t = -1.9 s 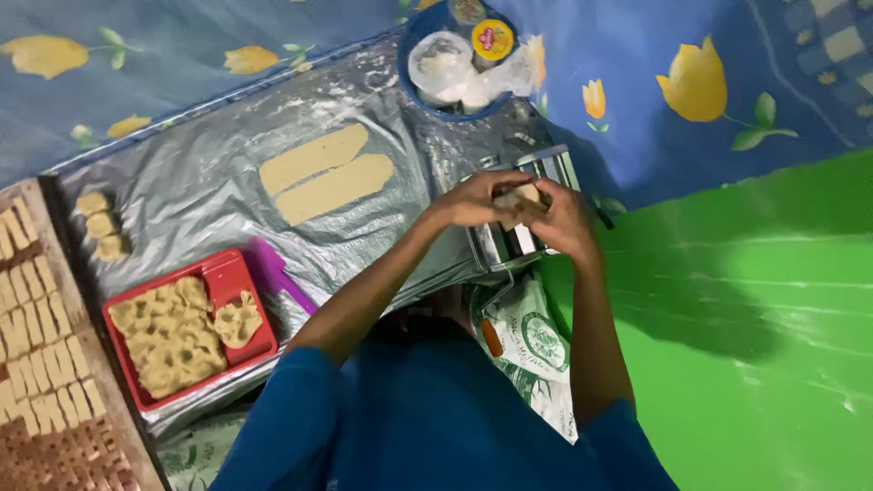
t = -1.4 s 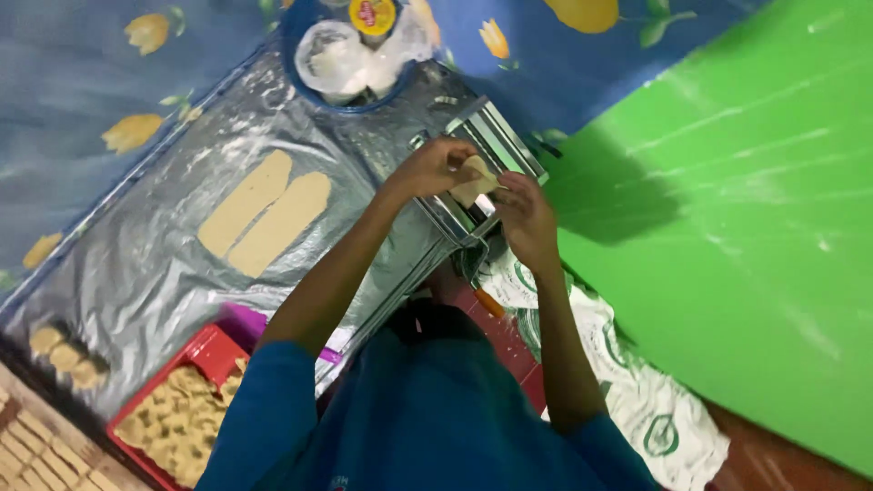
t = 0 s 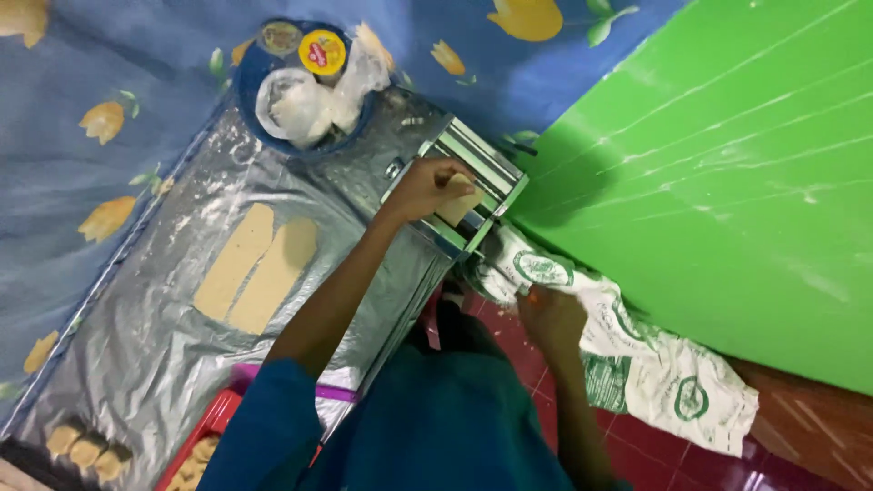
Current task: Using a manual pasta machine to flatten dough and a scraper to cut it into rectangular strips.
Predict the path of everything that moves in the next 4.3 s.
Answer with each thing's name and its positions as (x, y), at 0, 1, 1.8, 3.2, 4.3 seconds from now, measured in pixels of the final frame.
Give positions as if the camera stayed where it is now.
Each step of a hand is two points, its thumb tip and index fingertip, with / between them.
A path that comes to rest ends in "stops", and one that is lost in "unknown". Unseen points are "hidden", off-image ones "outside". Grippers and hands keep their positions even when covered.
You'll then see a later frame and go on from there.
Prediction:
pale yellow dough piece: (460, 199) (457, 190) (450, 193) (453, 213) (416, 247)
pasta machine crank with orange handle: (536, 297) (522, 246) (483, 293) (548, 283) (483, 279)
left hand: (474, 191)/(476, 179) (450, 174)/(455, 166) (444, 177)/(448, 169) (429, 243)/(419, 235) (405, 253)/(407, 254)
right hand: (515, 294)/(531, 303) (505, 244)/(512, 256) (456, 300)/(462, 289) (525, 299)/(551, 312) (474, 284)/(495, 304)

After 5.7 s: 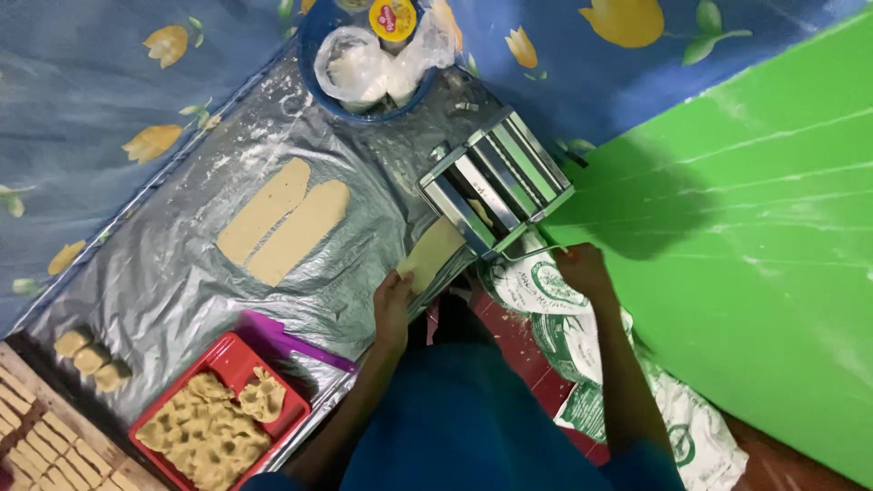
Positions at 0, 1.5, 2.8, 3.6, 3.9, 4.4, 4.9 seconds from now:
pale yellow dough piece: (432, 254) (448, 254) (425, 255) (402, 288) (399, 290) (398, 279) (418, 270)
pasta machine crank with orange handle: (572, 258) (584, 254) (578, 285) stops
left hand: (410, 274)/(415, 272) (424, 281)/(426, 273) (361, 294)/(375, 294) (391, 274)/(408, 271) (389, 277)/(408, 268) (387, 273)/(396, 267) (412, 282)/(392, 271)
right hand: (554, 255)/(566, 270) (556, 253)/(580, 245) (491, 215)/(477, 196) (404, 279)/(383, 257) (400, 288)/(378, 265) (454, 247)/(437, 236) (443, 243)/(438, 238)

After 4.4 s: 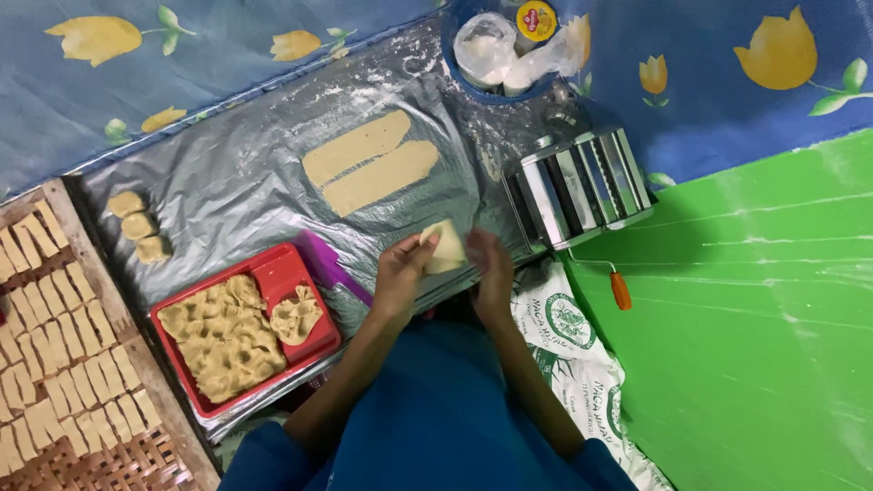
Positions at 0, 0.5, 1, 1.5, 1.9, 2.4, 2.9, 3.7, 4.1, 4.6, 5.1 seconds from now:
pale yellow dough piece: (443, 247) (457, 248) (462, 246) (464, 247) (456, 248) (451, 245) (453, 241) (454, 247) (457, 246) (452, 243) (461, 229)
left hand: (437, 237)/(444, 236) (456, 253)/(437, 239) (443, 242)/(439, 228) (441, 241)/(429, 223) (440, 236)/(444, 231) (456, 247)/(441, 230) (464, 247)/(454, 229) (458, 247)/(456, 233) (466, 250)/(458, 244) (465, 243)/(459, 241) (484, 233)/(474, 230)
right hand: (493, 240)/(475, 228) (484, 233)/(477, 229) (475, 235)/(469, 227) (482, 236)/(472, 225) (465, 244)/(464, 228) (453, 253)/(472, 217) (464, 248)/(472, 236) (478, 254)/(482, 236) (467, 254)/(478, 245) (451, 258)/(456, 261) (448, 255)/(466, 263)

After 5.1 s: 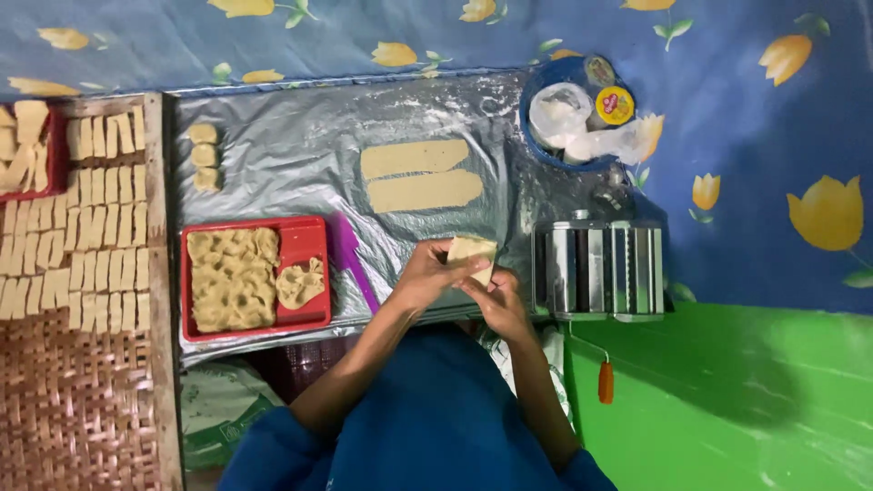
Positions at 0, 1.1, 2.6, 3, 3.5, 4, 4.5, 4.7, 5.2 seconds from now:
pale yellow dough piece: (472, 258) (474, 245) (458, 219) (460, 216) (457, 220) (451, 229) (448, 239) (450, 236) (444, 232)
left hand: (489, 267)/(481, 262) (477, 224)/(477, 246) (464, 227)/(454, 215) (464, 227)/(453, 225) (469, 234)/(465, 243) (447, 237)/(451, 254) (446, 236)/(446, 242) (441, 229)/(449, 238) (456, 234)/(445, 216)
right hand: (454, 279)/(467, 292) (462, 266)/(468, 276) (462, 219)/(462, 224) (455, 213)/(461, 221) (447, 207)/(453, 215) (445, 206)/(446, 202) (441, 220)/(439, 216) (447, 213)/(443, 208) (450, 207)/(442, 206)

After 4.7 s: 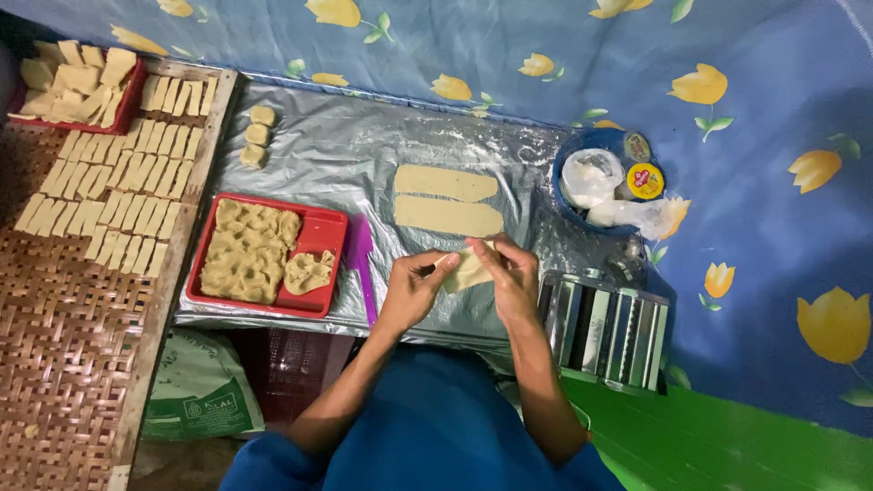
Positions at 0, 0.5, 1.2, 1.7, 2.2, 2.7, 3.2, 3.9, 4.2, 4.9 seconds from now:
left hand: (460, 258)/(465, 268) (473, 266)/(467, 247) (469, 267)/(459, 237) (456, 269)/(458, 261) (434, 280)/(433, 217) (449, 251)/(440, 248) (452, 257)/(447, 252) (448, 259)/(448, 262) (446, 251)/(453, 258) (453, 252)/(448, 249)
right hand: (470, 245)/(467, 241) (474, 240)/(466, 238) (461, 262)/(468, 261) (466, 272)/(466, 235) (490, 250)/(477, 264) (485, 246)/(467, 251) (460, 258)/(463, 253) (473, 252)/(474, 242) (480, 252)/(478, 245) (490, 245)/(476, 241)

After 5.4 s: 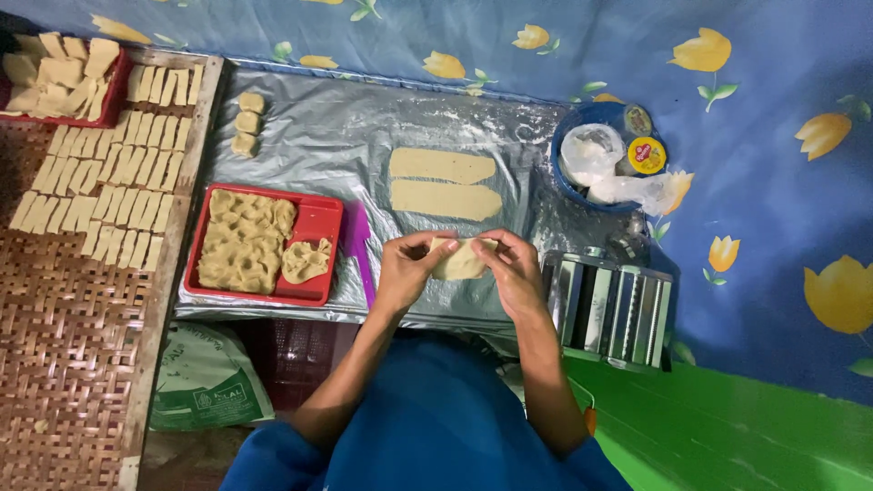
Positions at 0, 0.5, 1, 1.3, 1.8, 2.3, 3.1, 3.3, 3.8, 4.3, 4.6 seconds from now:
pale yellow dough piece: (461, 258) (465, 253) (467, 250) (466, 253) (471, 253) (465, 255) (560, 304) (591, 314) (596, 314) (576, 324) (573, 323)
pasta machine crank with orange handle: (589, 420) (589, 420) (589, 420) (589, 420) (589, 420) (589, 420) (589, 420) (589, 420) (574, 428) (563, 434) (545, 432)
left hand: (461, 242)/(455, 236) (465, 254)/(458, 246) (458, 269)/(447, 236) (460, 264)/(452, 235) (445, 244)/(451, 239) (469, 261)/(451, 241) (508, 272)/(509, 271) (546, 284)/(544, 278) (615, 327)/(630, 310) (600, 319)/(605, 320) (596, 319)/(605, 321)
right hand: (474, 245)/(476, 239) (471, 249)/(476, 233) (470, 275)/(481, 234) (482, 263)/(488, 239) (479, 249)/(480, 247) (480, 247)/(479, 251) (566, 302)/(575, 297) (600, 314)/(608, 311) (595, 320)/(599, 316) (543, 417)/(558, 419) (542, 410)/(543, 425)

